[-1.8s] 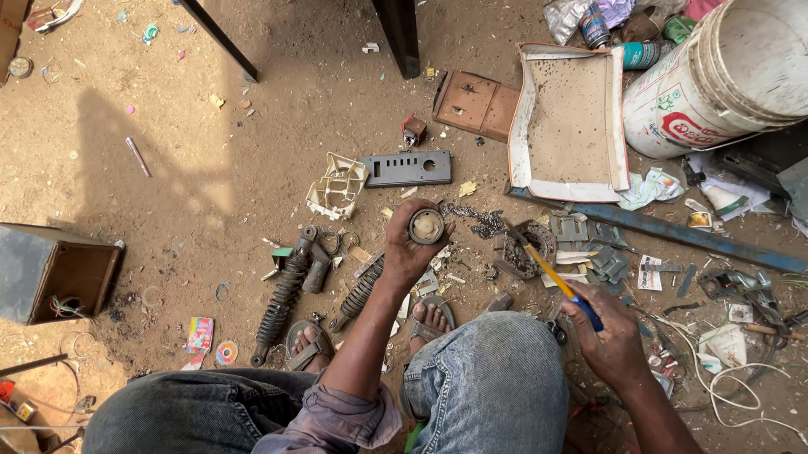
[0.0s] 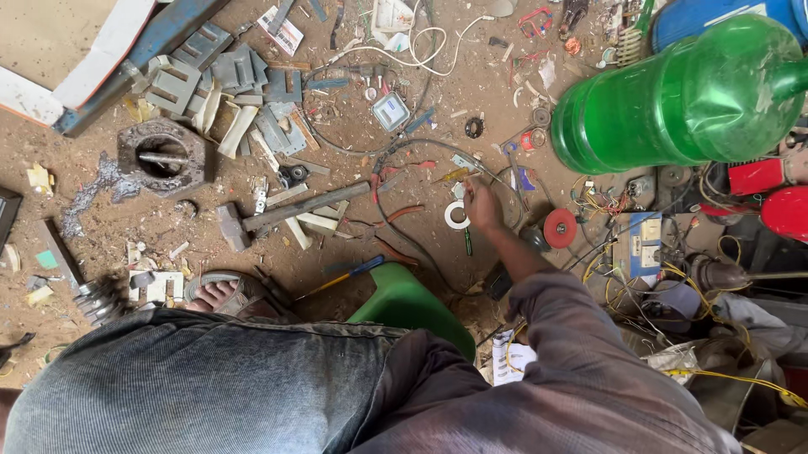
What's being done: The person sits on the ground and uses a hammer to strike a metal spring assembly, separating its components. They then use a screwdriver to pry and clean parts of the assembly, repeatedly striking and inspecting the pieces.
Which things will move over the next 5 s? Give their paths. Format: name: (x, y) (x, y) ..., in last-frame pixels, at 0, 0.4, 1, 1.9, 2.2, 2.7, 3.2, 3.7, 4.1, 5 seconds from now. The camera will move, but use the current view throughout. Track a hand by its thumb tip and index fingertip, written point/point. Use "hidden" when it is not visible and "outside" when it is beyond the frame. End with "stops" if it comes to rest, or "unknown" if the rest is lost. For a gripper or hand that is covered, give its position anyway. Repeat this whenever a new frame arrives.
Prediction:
black cylindrical metal part: hidden outside (72, 275) (126, 181) (135, 178) (128, 186) (112, 204) (126, 220) (110, 220) (84, 232)
hammer: (284, 213) (284, 213) (284, 213) (268, 189) (287, 78) (172, 98) (204, 134) (223, 184) (175, 196) (82, 185)
right hand: (466, 190)/(467, 183) (461, 226)/(470, 215) (336, 226)/(328, 208) (296, 226)/(311, 225) (277, 173)/(275, 172) (225, 173)/(249, 184) (255, 183)/(281, 200) (271, 215)/(298, 221) (225, 215)/(250, 212) (184, 207)/(217, 213)

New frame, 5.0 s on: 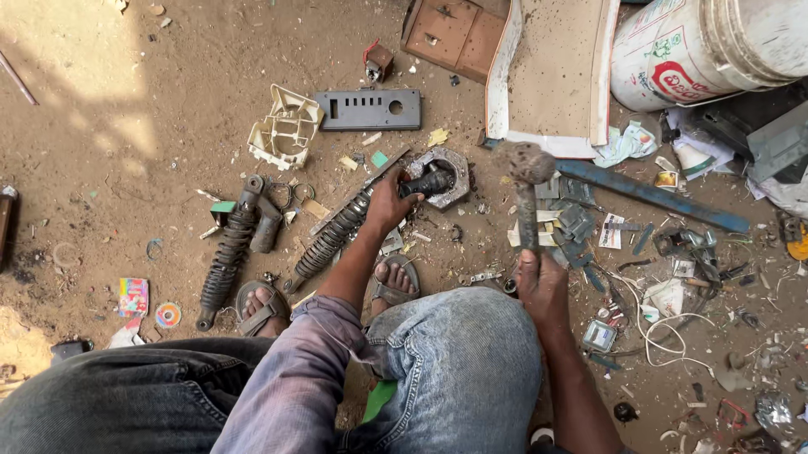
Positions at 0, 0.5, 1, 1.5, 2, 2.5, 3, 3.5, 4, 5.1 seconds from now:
black cylindrical metal part: (427, 184) (430, 200) (417, 214) (383, 194) (412, 219) (441, 227) (497, 215) (501, 222) stops
hammer: (526, 202) (512, 279) (500, 277) (487, 275) (487, 275) (497, 275) (519, 298) (518, 293) (585, 263) (597, 244)
ring-shaped metal stator block: (442, 175) (442, 175) (439, 171) (454, 188) (506, 214) (521, 208) stops
left hand: (420, 201)/(405, 181) (417, 221)/(422, 193) (405, 226)/(423, 195) (370, 212)/(387, 178) (400, 228)/(418, 195) (423, 234)/(441, 199) (492, 227)/(481, 208) (495, 235)/(485, 216) stops
right hand: (526, 254)/(521, 270) (516, 322)/(526, 324) (442, 228)/(442, 191) (466, 216)/(458, 202) (514, 246)/(522, 226) (487, 273)/(498, 268) (519, 353)/(538, 342) (524, 326)/(539, 319) (569, 312)/(559, 323) (585, 303)/(572, 316)

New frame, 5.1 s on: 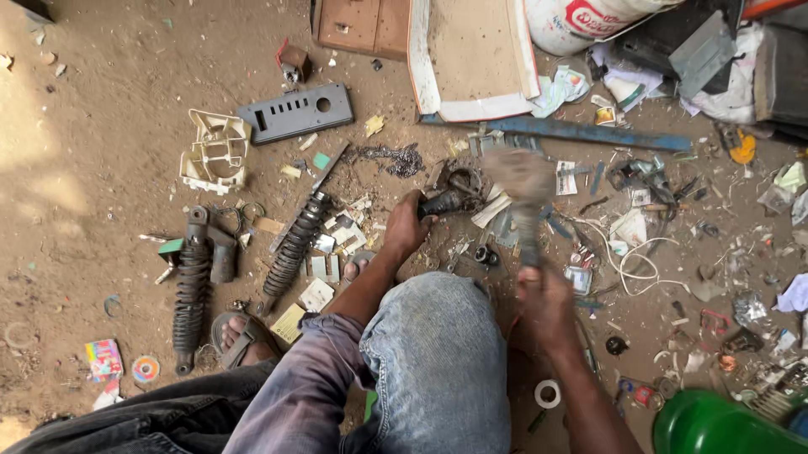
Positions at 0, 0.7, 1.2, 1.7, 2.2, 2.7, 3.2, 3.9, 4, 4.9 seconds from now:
black cylindrical metal part: (442, 203) (437, 184) (441, 206) (446, 212) (443, 203) (447, 208) (449, 199) (448, 206) (448, 198) (441, 199)
hammer: (525, 208) (646, 218) (525, 227) (506, 240) (533, 244) (703, 317) (652, 213) (721, 303) (687, 309) (532, 261)
right hand: (528, 268)/(521, 282) (584, 261)/(558, 253) (525, 282)/(520, 299) (508, 284)/(505, 309) (491, 280)/(494, 293) (588, 275)/(572, 277) (606, 285)/(586, 285) (666, 280)/(645, 271) (602, 265)/(582, 265) (536, 309)/(531, 304)

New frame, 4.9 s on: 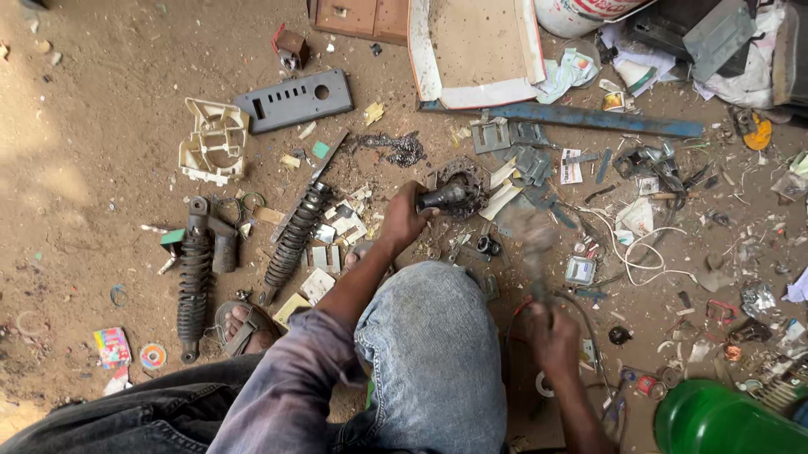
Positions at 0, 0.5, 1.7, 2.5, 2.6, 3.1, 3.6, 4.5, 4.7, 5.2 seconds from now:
black cylindrical metal part: (443, 197) (436, 186) (430, 242) (428, 237) (425, 239) (422, 238) (424, 239) (432, 223) stops
hammer: (534, 259) (492, 307) stops
left hand: (432, 215)/(426, 192) (431, 209)/(424, 164) (435, 237)/(421, 186) (418, 231)/(422, 187) (427, 231)/(423, 188) (432, 229)/(430, 190) (420, 229)/(423, 189) (445, 240)/(430, 183) stops
right hand: (537, 306)/(533, 301) (488, 326)/(497, 322) (425, 278)/(445, 221) (428, 271)/(442, 218) (425, 272)/(441, 219) (421, 268)/(437, 220) (426, 268)/(439, 217) (413, 263)/(452, 202) stops

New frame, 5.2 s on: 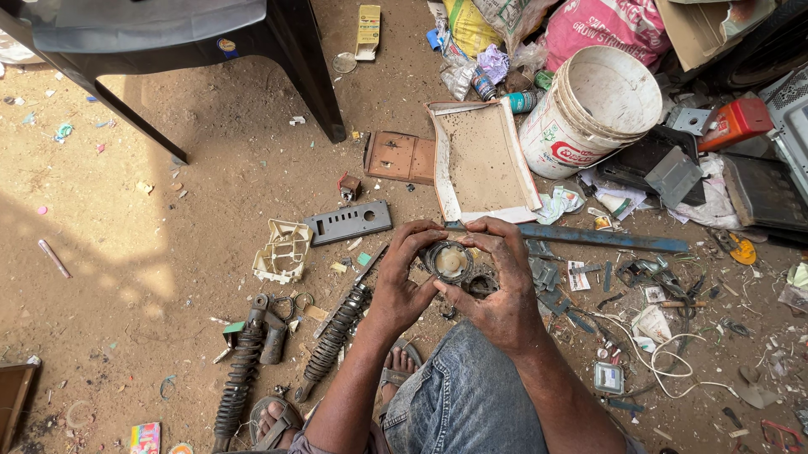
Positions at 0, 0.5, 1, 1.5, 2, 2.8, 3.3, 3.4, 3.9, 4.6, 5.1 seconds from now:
black cylindrical metal part: (451, 261) (451, 262) (383, 245) (402, 281) (437, 299) (475, 297) (478, 294) stops
hammer: hidden hidden (494, 389) (489, 411) (497, 395) (526, 330) (516, 320) (543, 305) (523, 309) (548, 306) (546, 324)
left hand: (459, 281)/(445, 236) (457, 270)/(452, 232) (405, 261)/(381, 235) (416, 293)/(401, 281) (438, 316)/(429, 298) (468, 311)/(460, 293) (474, 308)/(466, 290) (475, 307)/(467, 288) (473, 310)/(463, 288) (478, 307)/(470, 289) (474, 312)/(471, 286)
right hand: (435, 290)/(462, 239) (438, 288)/(466, 237) (528, 404)/(543, 390) outside/(529, 434) (520, 438)/(531, 433) (527, 378)/(522, 395) (522, 370)/(515, 392) (544, 362)/(534, 382) (536, 368)/(529, 395) (552, 357)/(547, 382) (552, 368)/(549, 388)

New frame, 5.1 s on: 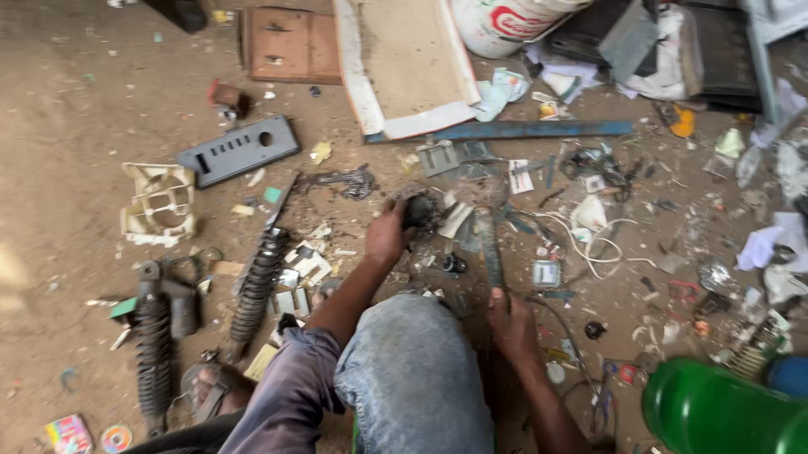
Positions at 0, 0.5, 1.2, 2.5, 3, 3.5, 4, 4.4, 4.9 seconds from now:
black cylindrical metal part: (418, 212) (418, 206) (420, 205) (395, 210) (381, 233) (387, 289) (380, 309) (388, 305) (399, 297)
hammer: (490, 242) (576, 229) (537, 225) (497, 298) (482, 310) hidden hidden hidden hidden
left hand: (414, 234)/(406, 205) (413, 225)/(405, 202) (413, 226)/(405, 204) (394, 229)/(383, 201) (380, 245)/(365, 212) (372, 275)/(346, 261) (371, 314)/(356, 292) (372, 307)/(358, 274) (397, 310)/(378, 255)
right hand: (497, 290)/(495, 306) (538, 283)/(521, 291) (493, 260)/(484, 280) (508, 335)/(522, 343) (498, 292)/(510, 274) (392, 354)/(421, 326) (407, 342)/(426, 332) (397, 343)/(427, 329) (415, 330)/(442, 311)

